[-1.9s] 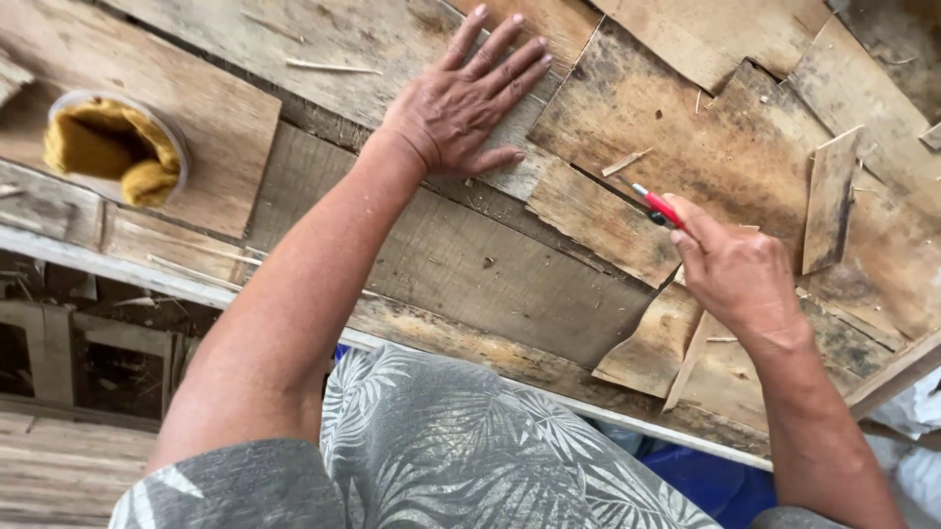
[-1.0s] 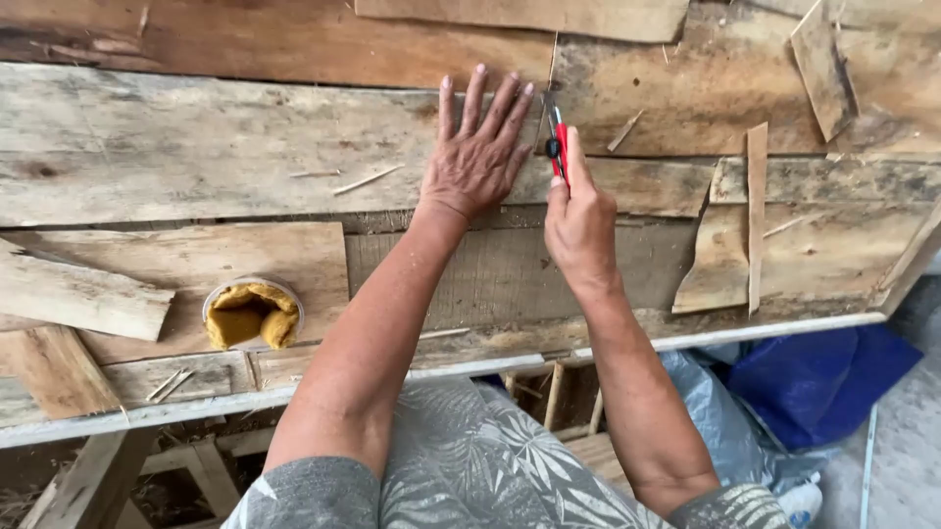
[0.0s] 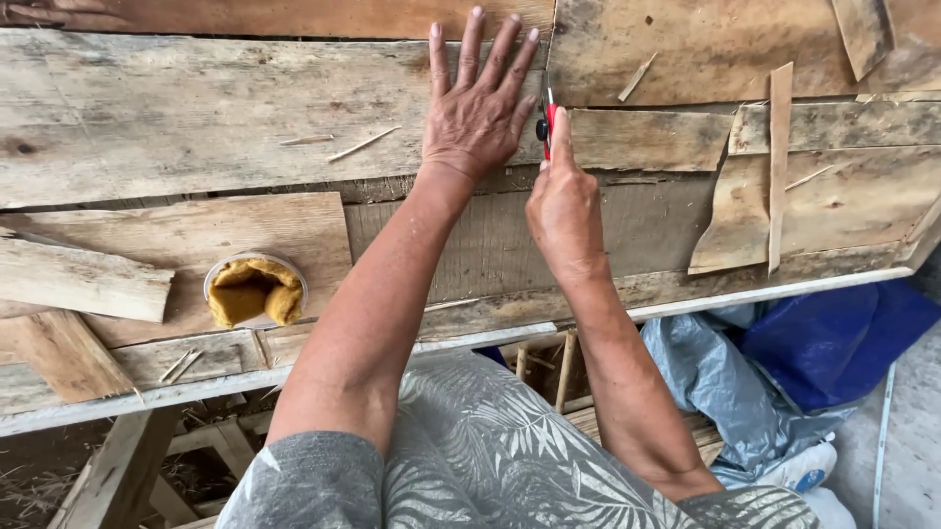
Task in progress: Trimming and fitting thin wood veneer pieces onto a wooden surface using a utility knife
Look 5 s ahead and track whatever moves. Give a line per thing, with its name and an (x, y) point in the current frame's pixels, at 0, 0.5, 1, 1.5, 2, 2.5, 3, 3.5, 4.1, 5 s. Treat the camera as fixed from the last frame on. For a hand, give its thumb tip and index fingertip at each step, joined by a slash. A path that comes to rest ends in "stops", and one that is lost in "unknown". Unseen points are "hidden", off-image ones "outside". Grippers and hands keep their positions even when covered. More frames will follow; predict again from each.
red utility knife: (548, 126) (571, 176) (620, 127) (631, 163) (625, 121) (643, 105) (652, 110) (636, 121) (646, 117) (647, 115)
brown rectangular veneer offcut: (638, 140) (638, 140) (658, 139) (605, 208) (619, 213) stops
large dark-stained tan veneer sheet: (706, 47) (706, 47) (706, 47) (706, 47) (722, 48) (718, 38) (725, 35) (734, 37) stops
left hand: (538, 96)/(536, 29) (549, 96)/(543, 24) (529, 92)/(552, 32) (526, 88)/(555, 31) (541, 81)/(553, 23) (532, 103)/(557, 27) (537, 113)/(553, 27) (546, 105)/(556, 71) (533, 103)/(553, 43) (556, 62)/(563, 41)
right hand: (548, 168)/(564, 111) (568, 198)/(582, 161) (601, 151)/(610, 137) (612, 179)/(621, 166) (583, 132)/(602, 122) (596, 113)/(619, 105) (596, 112)/(634, 101) (585, 117)/(601, 127) (594, 103)/(613, 96) (591, 104)/(604, 103)

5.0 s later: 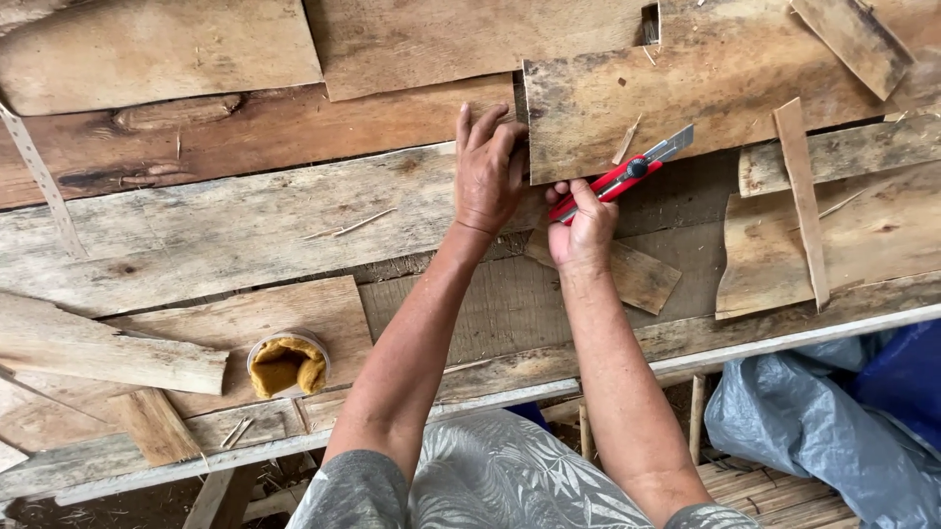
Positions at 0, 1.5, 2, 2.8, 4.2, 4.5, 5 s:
red utility knife: (623, 176) (550, 144) (533, 125) (523, 133) (523, 138) (520, 149) (521, 180)
left hand: (526, 147)/(526, 131) (497, 145)/(490, 100) (496, 140)/(497, 92) (504, 141)/(495, 91) stops
right hand: (569, 175)/(582, 171) (533, 167)/(543, 146) (543, 155)/(547, 111) (530, 172)/(537, 119) (528, 169)/(534, 118) (525, 184)/(536, 132) (527, 213)/(528, 159)

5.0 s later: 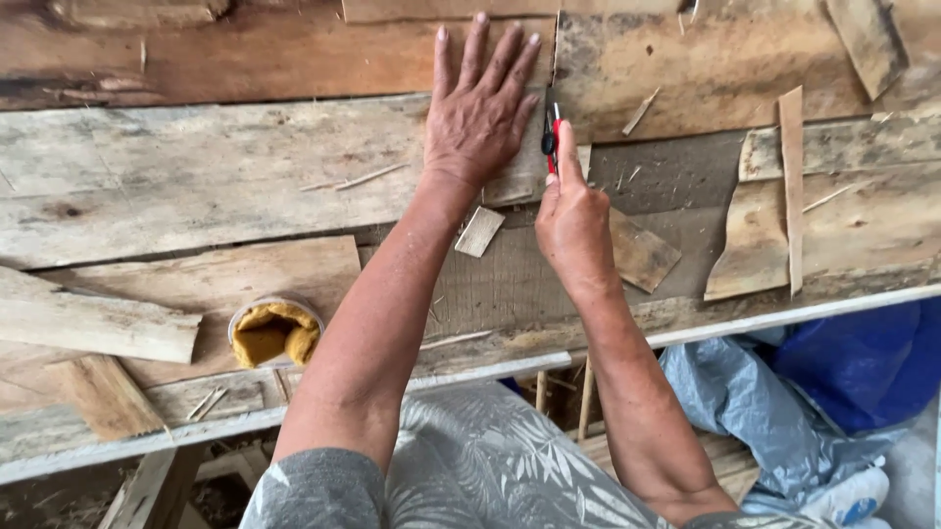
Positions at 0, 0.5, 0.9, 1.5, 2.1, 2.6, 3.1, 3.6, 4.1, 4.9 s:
red utility knife: (553, 140) (624, 145) (644, 148) (596, 128) (564, 98) (557, 108) (550, 132) (563, 112) (559, 108) (549, 98)
left hand: (539, 91)/(534, 28) (540, 94)/(542, 34) (538, 91)/(547, 40) (546, 83)/(548, 21) (536, 73)/(541, 24) (512, 78)/(544, 29) (514, 75)/(544, 25) (531, 66)/(542, 29) (523, 74)/(545, 37) (514, 81)/(545, 41)
right hand: (554, 177)/(564, 117) (599, 165)/(594, 163) (627, 151)/(630, 139) (597, 159)/(616, 114) (564, 137)/(582, 82) (559, 153)/(574, 91) (555, 176)/(572, 116) (567, 154)/(579, 96) (562, 153)/(573, 92) (555, 166)/(565, 104)

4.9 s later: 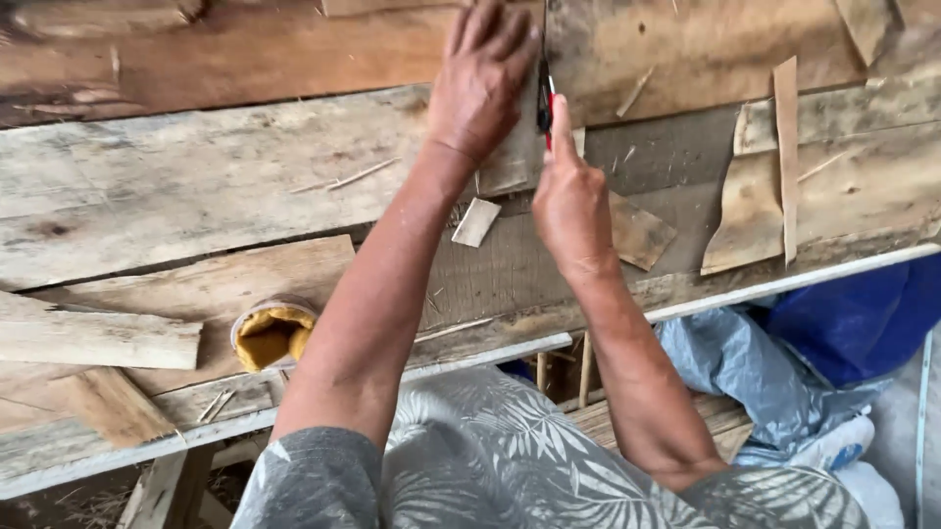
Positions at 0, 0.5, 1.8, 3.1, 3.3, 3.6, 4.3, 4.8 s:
red utility knife: (547, 109) (555, 143) (559, 138) (553, 145) (569, 164) (640, 167) (680, 140) (693, 133)
large dark-stained tan veneer sheet: (706, 51) (706, 51) (706, 51) (706, 51) (706, 51) (706, 51) (745, 66) (754, 74)
left hand: (511, 89)/(542, 49) (512, 89)/(544, 49) (510, 92)/(543, 51) (525, 83)/(543, 61) (518, 96)/(545, 63) (546, 99)/(556, 61) (552, 87)/(558, 47) (548, 77)/(541, 89)
right hand: (554, 175)/(563, 115) (560, 183)/(571, 128) (566, 186)/(572, 128) (554, 184)/(570, 132) (574, 190)/(583, 131) (610, 181)/(615, 176) (660, 146)/(670, 130) (673, 142)/(681, 121)

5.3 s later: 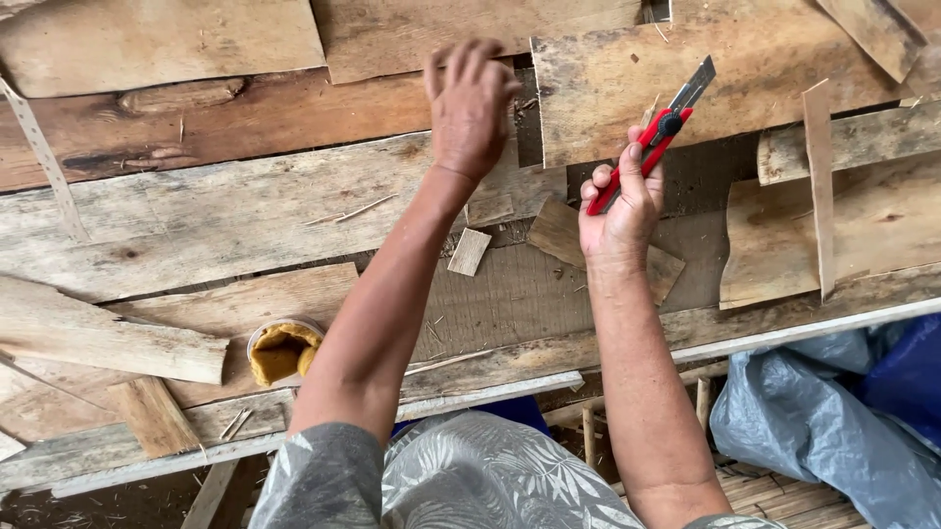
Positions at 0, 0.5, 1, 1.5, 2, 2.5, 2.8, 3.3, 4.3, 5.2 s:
red utility knife: (653, 138) (658, 136) (658, 131) (656, 129) (658, 134) (638, 119) (622, 113) (625, 111) (620, 119) (631, 91)
large dark-stained tan veneer sheet: (720, 76) (722, 75) (719, 70) (713, 66) (679, 75) (654, 68) (665, 65) (673, 66) (677, 73) (692, 29)
left hand: (509, 85)/(504, 83) (519, 112)/(518, 88) (507, 105)/(511, 107) (516, 176)/(519, 123) (470, 137)/(455, 87) (470, 135)/(455, 87) (470, 130)/(462, 82) (529, 111)/(512, 57) (529, 107)/(530, 66) (545, 119)/(533, 55)
right hand: (635, 145)/(640, 129) (641, 144)/(645, 127) (638, 139)/(642, 125) (640, 135)/(641, 122) (642, 145)/(639, 132) (594, 137)/(619, 127) (592, 133)/(618, 124) (597, 134)/(621, 130) (582, 145)/(613, 139) (619, 97)/(634, 80)

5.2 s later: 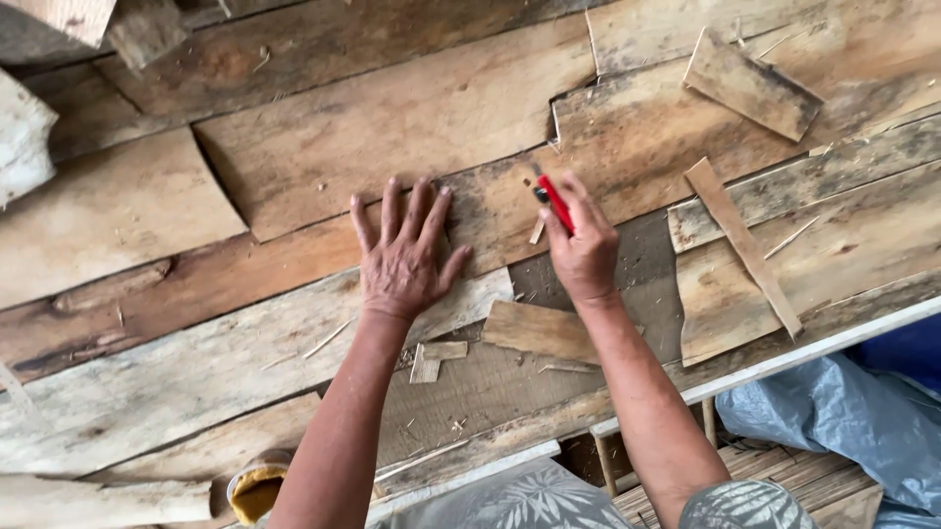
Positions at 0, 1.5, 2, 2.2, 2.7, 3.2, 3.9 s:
red utility knife: (554, 203) (602, 232) (570, 218) (518, 202) (486, 179) (483, 180) (498, 171)
right hand: (544, 209)/(555, 192) (559, 242)/(582, 242) (570, 223)/(563, 191) (534, 218)/(522, 185) (498, 185)/(487, 159) (496, 182)/(486, 159) (517, 177)/(507, 153)

